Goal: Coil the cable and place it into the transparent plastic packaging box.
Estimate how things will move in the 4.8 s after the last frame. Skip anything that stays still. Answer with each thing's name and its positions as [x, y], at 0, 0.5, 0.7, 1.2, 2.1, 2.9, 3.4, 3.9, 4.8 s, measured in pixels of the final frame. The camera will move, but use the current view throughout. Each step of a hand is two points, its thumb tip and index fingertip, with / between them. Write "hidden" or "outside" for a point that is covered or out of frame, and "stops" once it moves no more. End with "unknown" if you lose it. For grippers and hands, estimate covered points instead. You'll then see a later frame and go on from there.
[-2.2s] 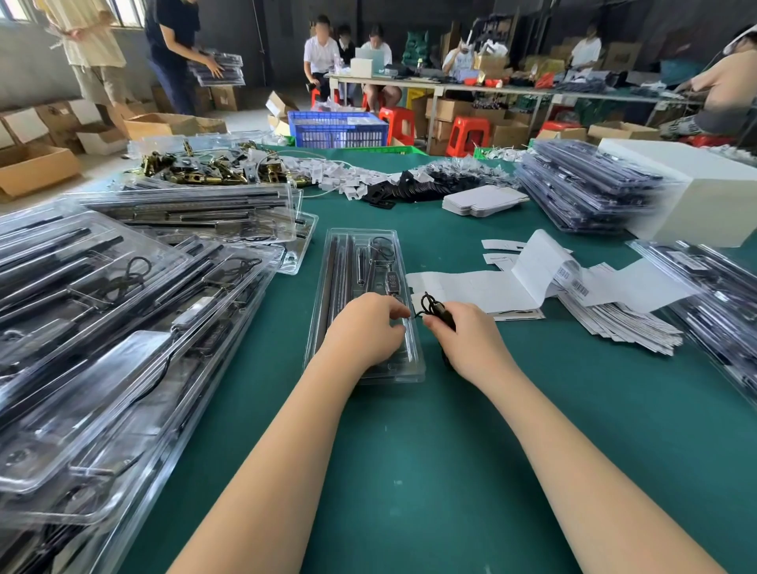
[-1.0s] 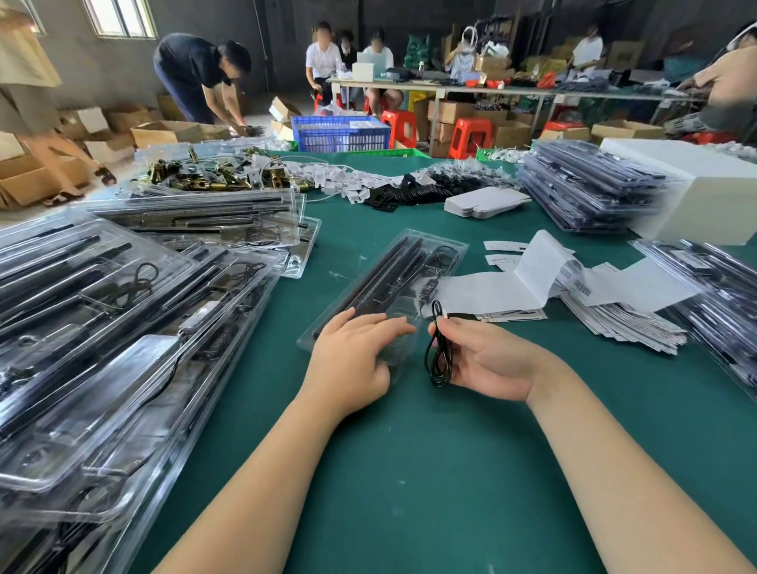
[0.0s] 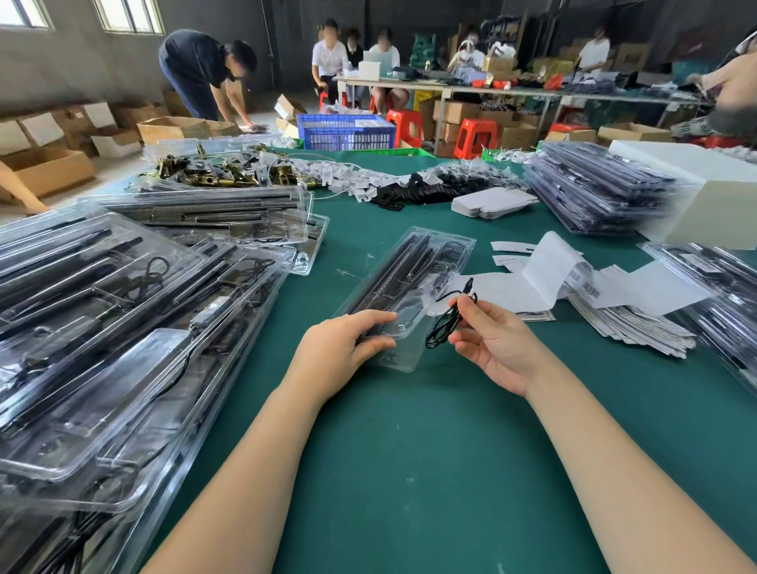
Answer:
coiled black cable: [447, 322] [434, 322] [427, 327] [412, 335] [407, 326] stops
left hand: [390, 336]/[391, 311] [391, 334]/[393, 309] [395, 335]/[395, 311] [396, 339]/[396, 312] [395, 342]/[395, 319] [395, 343]/[396, 319] [389, 347]/[402, 318] [407, 370]/[403, 322] [416, 369]/[405, 323]
right hand: [457, 302]/[445, 307] [418, 330]/[422, 320] [413, 333]/[416, 324] [406, 334]/[407, 330] [410, 339]/[411, 321] [420, 335]/[417, 329] [421, 340]/[413, 327] [420, 337]/[422, 336] [427, 332]/[434, 314]

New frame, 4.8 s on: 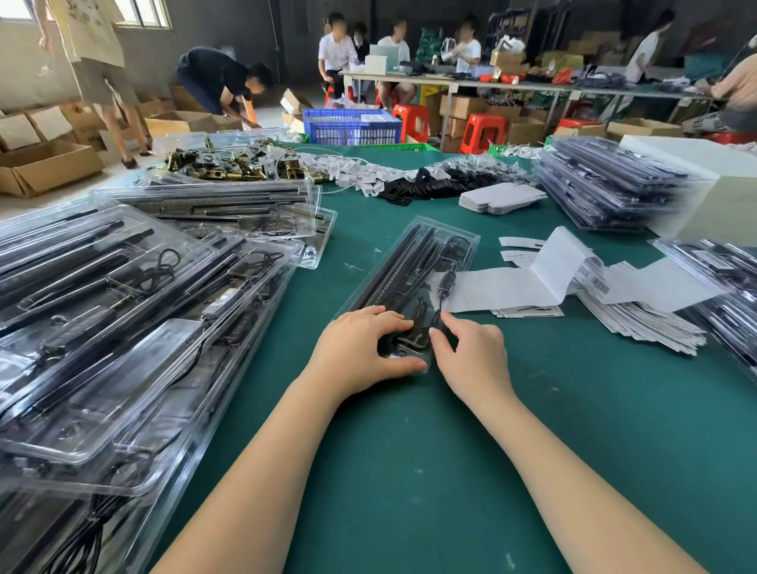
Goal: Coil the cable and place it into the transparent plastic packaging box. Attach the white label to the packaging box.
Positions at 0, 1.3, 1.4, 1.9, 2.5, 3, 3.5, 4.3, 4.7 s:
left hand: [425, 363]/[414, 317] [446, 373]/[422, 315] [446, 368]/[420, 315] [443, 357]/[419, 315] [434, 345]/[417, 312] [436, 347]/[418, 314] [439, 354]/[418, 316] [442, 368]/[421, 323] [443, 369]/[421, 325]
right hand: [435, 326]/[443, 309] [445, 320]/[452, 307] [456, 322]/[443, 318] [453, 326]/[448, 312] [441, 328]/[438, 323] [432, 322]/[429, 318] [424, 323]/[434, 330] [534, 313]/[538, 297] [568, 312]/[562, 310]

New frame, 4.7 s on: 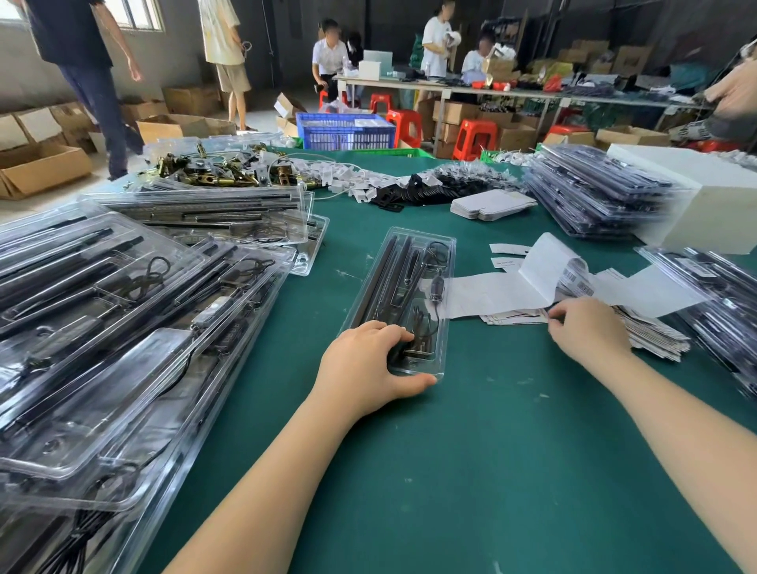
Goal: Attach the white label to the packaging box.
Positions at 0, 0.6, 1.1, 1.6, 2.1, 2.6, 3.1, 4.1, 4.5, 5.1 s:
small white label: hidden [519, 316] [520, 327] [462, 334] [472, 360] [470, 354] [480, 351] [459, 348] [444, 343] [473, 350]
left hand: [433, 377]/[412, 333] [433, 378]/[411, 333] [437, 378]/[402, 325] [436, 369]/[407, 328] [429, 357]/[413, 327] [440, 383]/[415, 324] [436, 368]/[415, 327] [429, 351]/[409, 328] stops
right hand: [557, 319]/[551, 317] [511, 322]/[516, 313] [522, 331]/[520, 328] [462, 341]/[464, 328] [474, 374]/[460, 363] [464, 353]/[457, 344] [471, 346]/[464, 343] [443, 338]/[430, 335] [440, 339]/[428, 330] [469, 351]/[452, 335]

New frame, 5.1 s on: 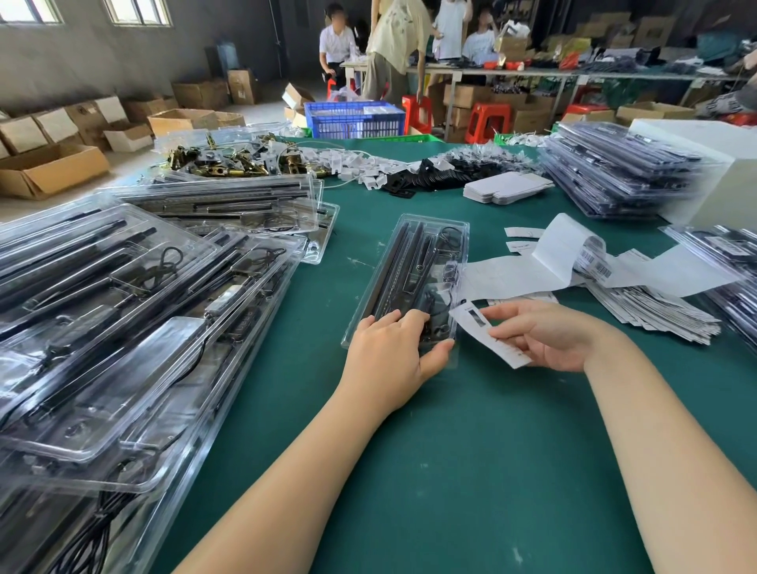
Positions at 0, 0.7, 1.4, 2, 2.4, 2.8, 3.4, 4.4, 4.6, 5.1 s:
small white label: [488, 335] [473, 334] [473, 321] [498, 320] [482, 324] [474, 339] [468, 349] [465, 344] stops
left hand: [446, 338]/[420, 318] [446, 338]/[420, 319] [446, 338]/[421, 319] [431, 318]/[420, 311] [420, 310]/[415, 315] [424, 310]/[420, 310] [424, 308]/[419, 310] [431, 315]/[420, 297] [422, 320]/[427, 290] [402, 333]/[462, 282]
right hand: [484, 336]/[467, 320] [465, 335]/[455, 323] [480, 321]/[463, 303] [489, 319]/[482, 314] [468, 320]/[461, 316] [456, 330]/[443, 293] [457, 330]/[441, 284] [452, 316]/[443, 314] stops

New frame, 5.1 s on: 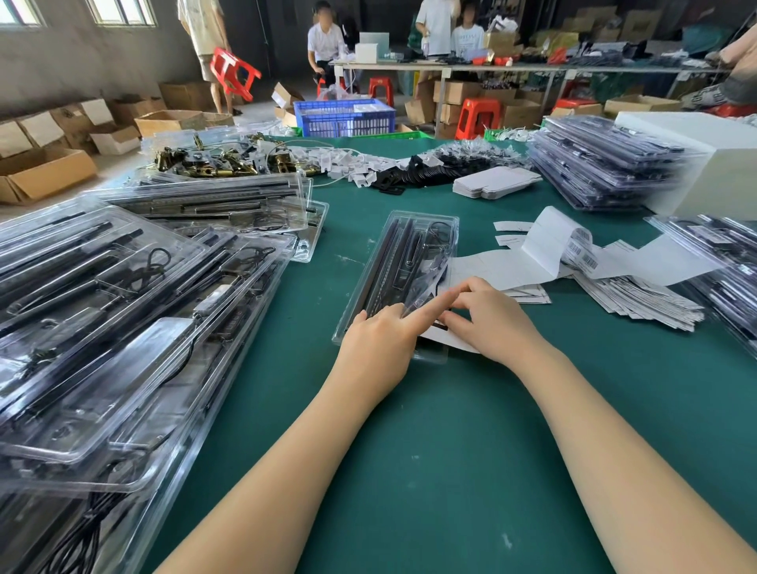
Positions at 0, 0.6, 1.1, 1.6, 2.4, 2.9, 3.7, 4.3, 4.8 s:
small white label: [453, 337] [454, 338] [479, 330] [468, 298] [428, 301] stops
left hand: [392, 328]/[449, 276] [399, 327]/[419, 314] [409, 322]/[422, 303] [408, 323]/[422, 307] [405, 333]/[442, 284] [424, 330]/[421, 297] [425, 331]/[421, 303] [424, 330]/[422, 302] [424, 328]/[423, 295]
right hand: [438, 310]/[435, 308] [435, 310]/[437, 295] [451, 319]/[455, 296] [475, 291]/[461, 285] [434, 301]/[441, 296] [441, 294]/[435, 295] [434, 298]/[433, 292] [431, 300]/[425, 289] [430, 298]/[432, 285]

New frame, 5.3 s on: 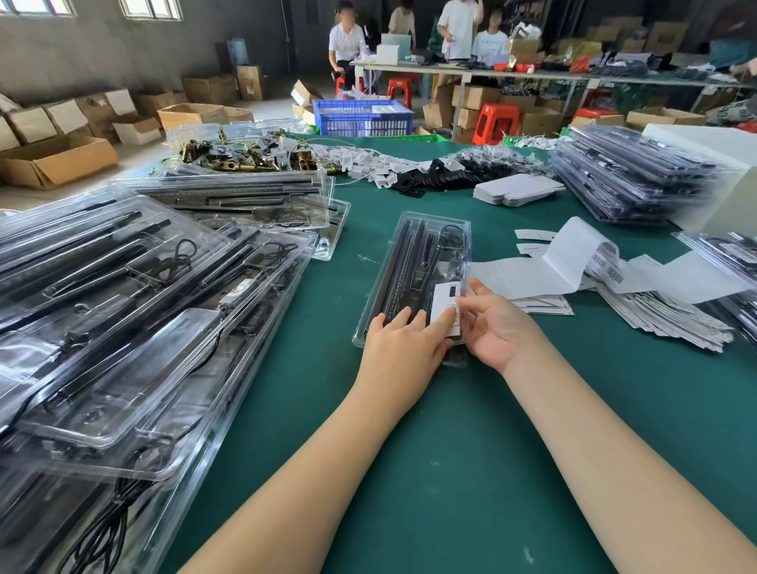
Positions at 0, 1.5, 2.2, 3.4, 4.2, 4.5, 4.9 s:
left hand: [444, 335]/[443, 305] [446, 332]/[446, 303] [449, 339]/[436, 317] [444, 366]/[422, 323] [443, 367]/[427, 330] stops
right hand: [453, 302]/[462, 279] [449, 309]/[469, 274] [475, 311]/[474, 303] [446, 331]/[446, 309] [430, 342]/[448, 306] [431, 336]/[451, 306] [436, 335]/[449, 307]

